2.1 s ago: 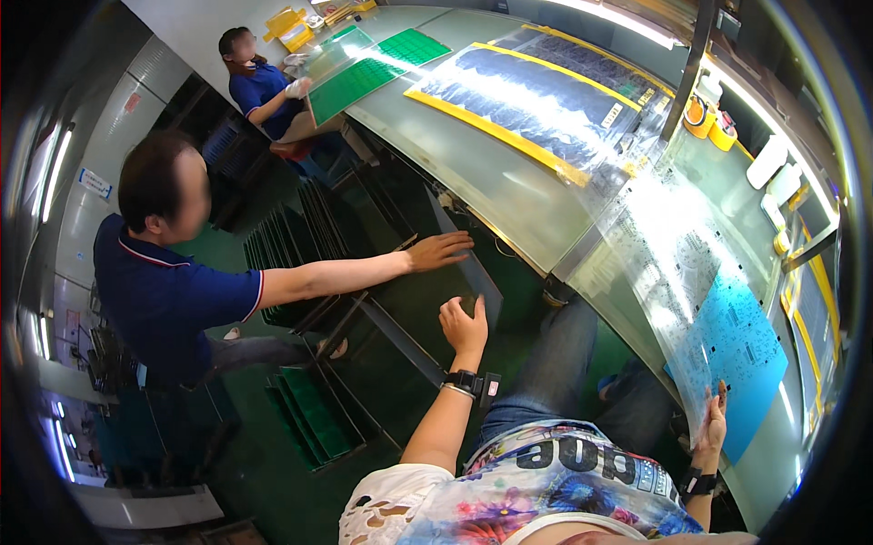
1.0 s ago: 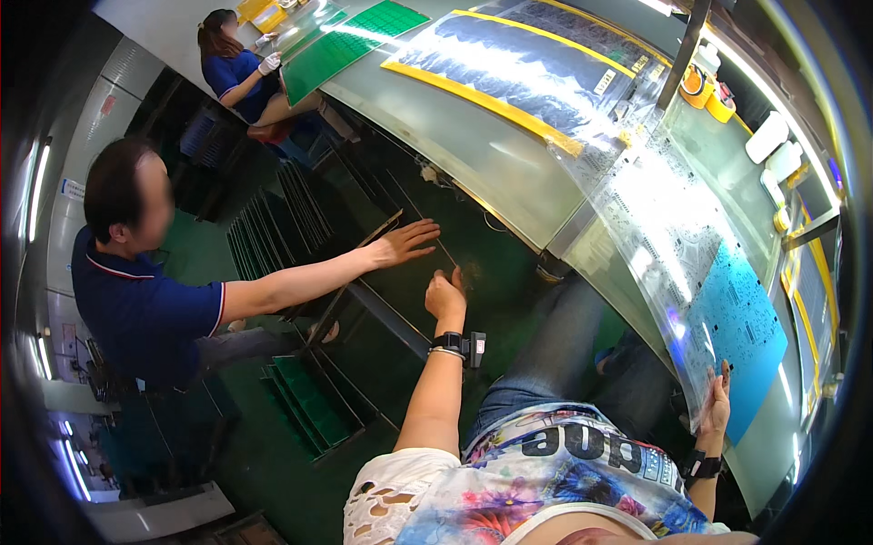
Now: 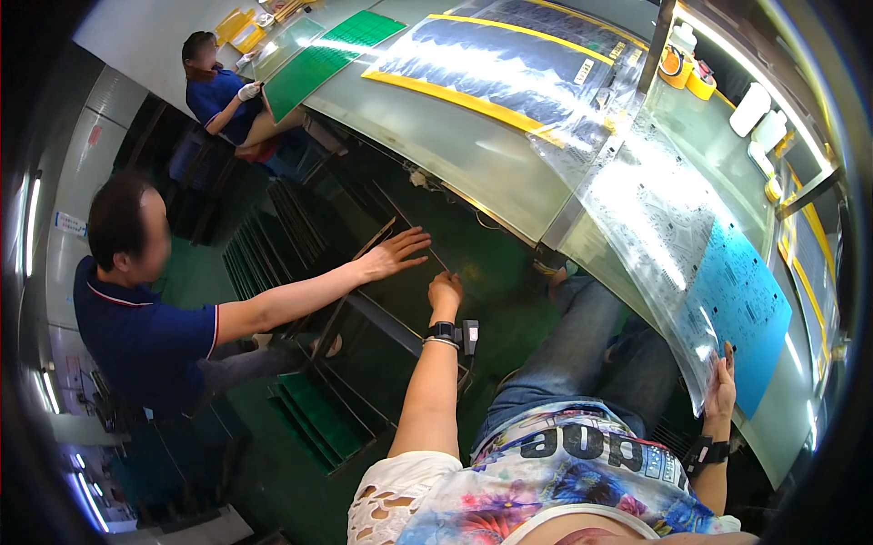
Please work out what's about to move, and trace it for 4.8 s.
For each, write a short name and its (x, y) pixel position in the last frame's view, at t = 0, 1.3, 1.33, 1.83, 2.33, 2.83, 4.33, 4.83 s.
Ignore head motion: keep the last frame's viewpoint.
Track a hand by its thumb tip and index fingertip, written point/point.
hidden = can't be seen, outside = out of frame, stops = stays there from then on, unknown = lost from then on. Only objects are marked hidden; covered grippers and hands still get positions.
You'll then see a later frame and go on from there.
gray rectangular panel: (417, 234) (496, 267) (496, 267) (501, 268) (522, 288) stops
clear film with small black markings: (657, 234) (654, 237) (654, 237) (659, 240) (662, 238) (655, 239) (581, 195) (589, 195)
blue rectangular panel: (737, 311) (737, 311) (737, 311) (737, 311) (737, 311) (738, 317) (730, 362) (757, 366)
left hand: (456, 274)/(452, 278) (538, 290)/(534, 294) (540, 289)/(536, 294) (551, 287)/(539, 295) (476, 276)/(479, 293) (562, 239)/(567, 232) (509, 211)/(504, 207) (515, 206)/(514, 201)
right hand: (725, 359)/(726, 342) (726, 359)/(727, 343) (726, 360)/(728, 343) (723, 362)/(726, 345) (723, 373)/(726, 357) (717, 304)/(710, 288) (724, 449)/(721, 440) (723, 408)/(755, 383)

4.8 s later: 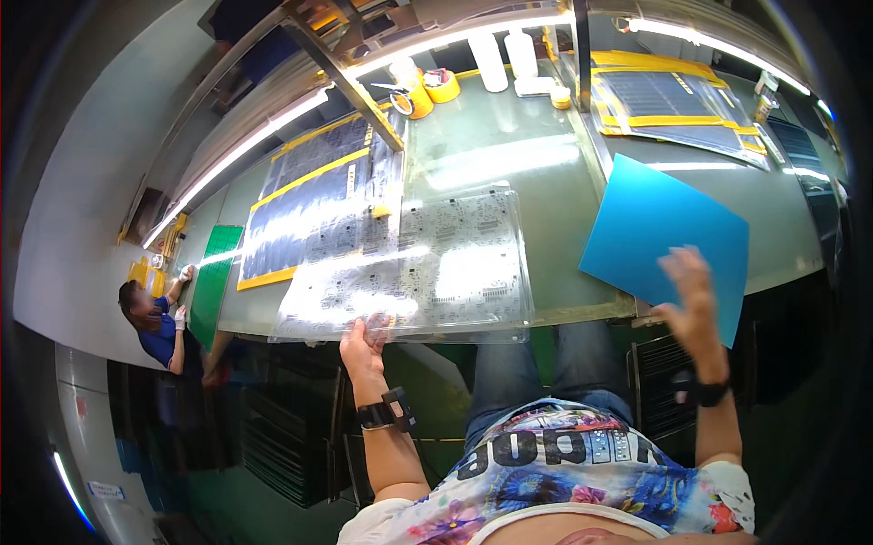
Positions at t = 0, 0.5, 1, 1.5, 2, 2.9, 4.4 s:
clear film with small black markings: (406, 268) (398, 259) (430, 300) (432, 304) (425, 302) (405, 257) (406, 231)
left hand: (357, 321)/(359, 316) (288, 323)/(302, 303) (425, 343)/(431, 343) (394, 350)/(416, 349) (389, 346)/(407, 341) (378, 288)/(391, 286) (456, 317)/(431, 290)
right hand: (668, 310)/(673, 263) (537, 232)/(525, 230) (557, 267)/(558, 267) (570, 258)/(573, 273) (565, 243)/(564, 238) (499, 191)/(515, 181) (539, 90)/(535, 90)

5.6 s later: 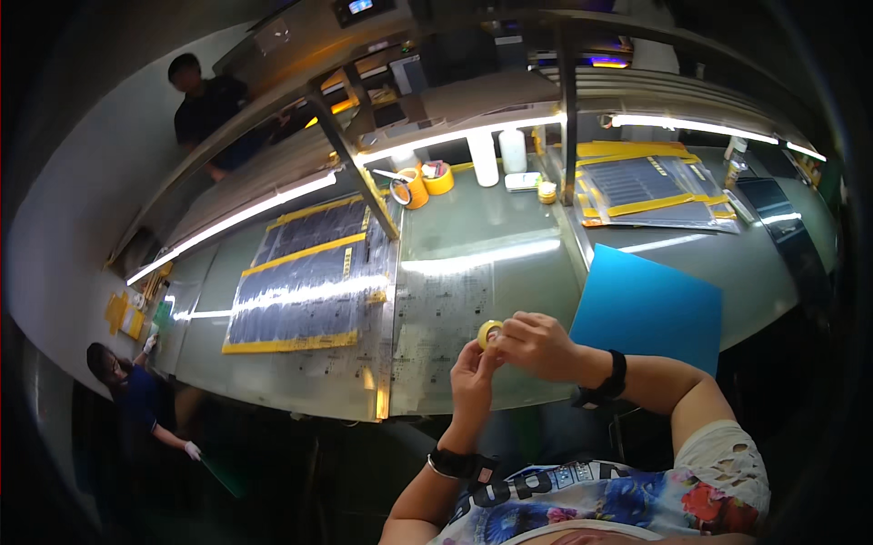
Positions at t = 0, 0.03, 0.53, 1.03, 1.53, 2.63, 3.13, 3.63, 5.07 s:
clear film with small black markings: (389, 341) (389, 341) (391, 339) (358, 327) (330, 316) (339, 319) stops
blue rectangular panel: (648, 313) (648, 313) (648, 313) (648, 313) (648, 313) (648, 313) (651, 326) (585, 333) (535, 341)
small yellow tape roll: (491, 334) (489, 338) (500, 334) (526, 284) (533, 258) (548, 244) stops
left hand: (494, 347)/(497, 339) (491, 348)/(496, 342) (498, 374)/(485, 348) unknown
right hand: (507, 349)/(503, 342) (506, 352)/(503, 345) (509, 352)/(508, 344) (538, 295)/(534, 290) (541, 264)/(539, 263) (553, 244)/(554, 241) (710, 377)/(700, 384) (662, 375)/(654, 367) (704, 354)/(691, 338)

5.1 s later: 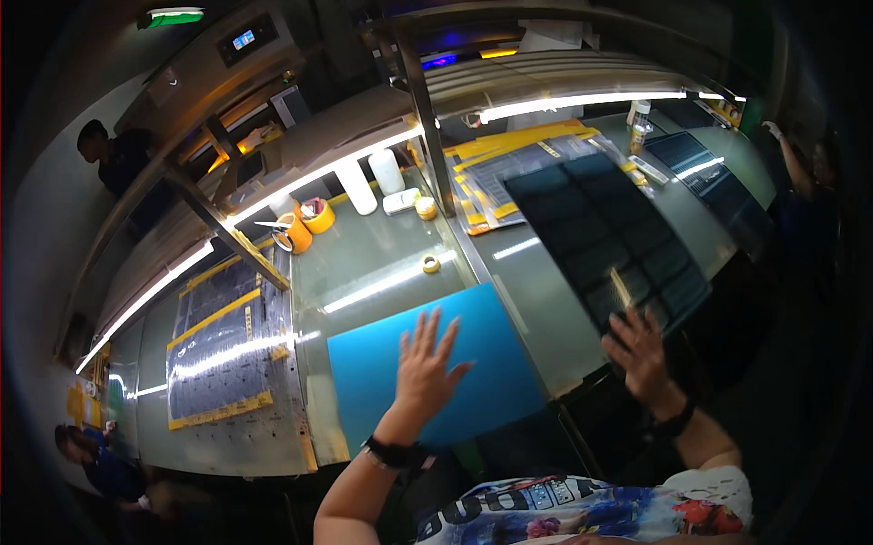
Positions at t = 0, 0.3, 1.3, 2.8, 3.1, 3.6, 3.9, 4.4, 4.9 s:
blue rectangular panel: (610, 243) (609, 298) (588, 300) stops
film sleeve with black grid pattern: (610, 243) (608, 294) (492, 321) (430, 378) stops
left hand: (471, 367)/(458, 324) (574, 364)/(572, 326) (491, 355)/(508, 349) (330, 360)/(334, 366) (339, 358)/(324, 356) (342, 352)/(338, 338) (346, 357)/(331, 341) (353, 357)/(331, 342) (364, 393)/(327, 372)
right hand: (629, 348)/(608, 336) (610, 398)/(603, 389) (653, 336)/(648, 329) (553, 404)/(558, 406) (556, 406)/(561, 405) (558, 405)/(561, 399) (523, 353)/(512, 328) (499, 311)/(498, 282) (546, 423)/(541, 373)

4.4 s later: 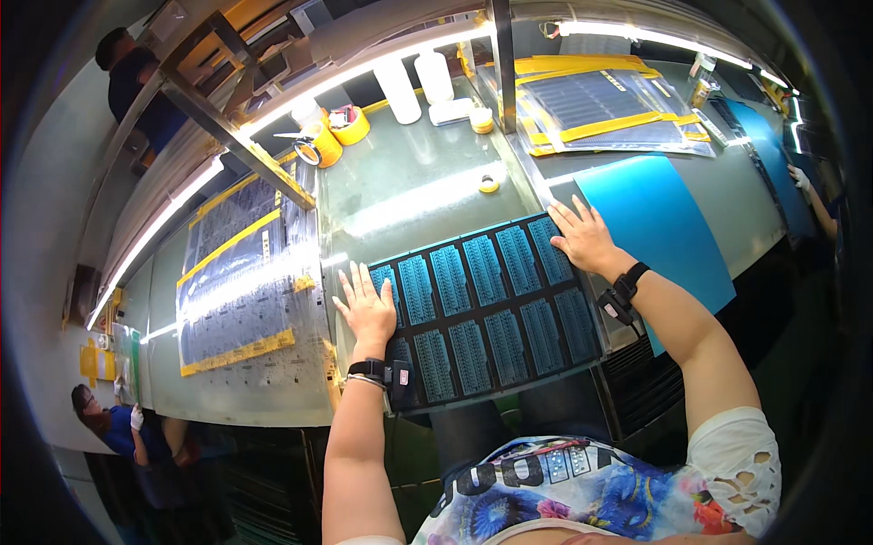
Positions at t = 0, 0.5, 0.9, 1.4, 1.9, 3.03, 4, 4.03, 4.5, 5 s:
blue rectangular panel: (477, 313) (480, 313) (481, 319) (482, 317) (539, 158) hidden hidden hidden hidden hidden
blue rectangular panel: (657, 243) (657, 243) (657, 243) (657, 243) (657, 243) (638, 247) (738, 381) (730, 384) (665, 364) (658, 366)
film sleeve with black grid pattern: (477, 312) (479, 312) (480, 319) (483, 317) (547, 160) hidden hidden hidden hidden hidden
left hand: (386, 283)/(361, 265) (399, 325)/(357, 301) (393, 396)/(395, 409) (394, 397)/(402, 395) (334, 346)/(366, 315) (500, 368)/(488, 323) (477, 362)/(472, 318) (475, 363)/(471, 319) (465, 373)/(466, 329) (458, 376)/(463, 330)
right hand: (553, 241)/(554, 209) (595, 372)/(597, 316) (604, 357)/(584, 330) (614, 336)/(610, 335) (678, 282)/(673, 250) (686, 290)/(710, 272) (700, 413)/(696, 417) (692, 410)/(688, 414) (633, 391)/(634, 395) (628, 391)/(630, 394)

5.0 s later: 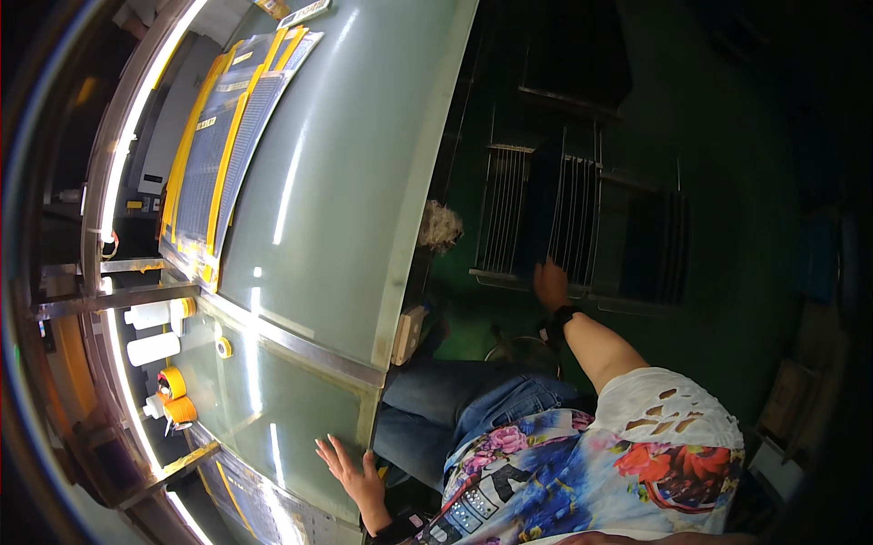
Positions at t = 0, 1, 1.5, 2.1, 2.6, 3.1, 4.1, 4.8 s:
clear film with small black markings: (286, 520) (286, 520) (286, 520) (302, 526) (302, 523) (294, 510) (288, 543) (288, 543)
small yellow tape roll: (224, 347) (224, 347) (232, 335) (230, 443) (245, 431) (251, 470) (363, 515) (363, 525)
left hand: (368, 455)/(330, 437) (321, 462)/(300, 456) (289, 421)/(281, 420) (339, 493)/(320, 501) (359, 482)/(336, 486) (361, 467)/(329, 471) (381, 509)/(371, 508) (369, 516)/(371, 502)
right hand: (538, 265)/(545, 261) (561, 141)/(564, 147) (247, 327)/(232, 321) (232, 442)/(233, 435) (234, 429)/(240, 426) (247, 459)/(253, 457) (334, 497)/(344, 495) (365, 514)/(356, 512)

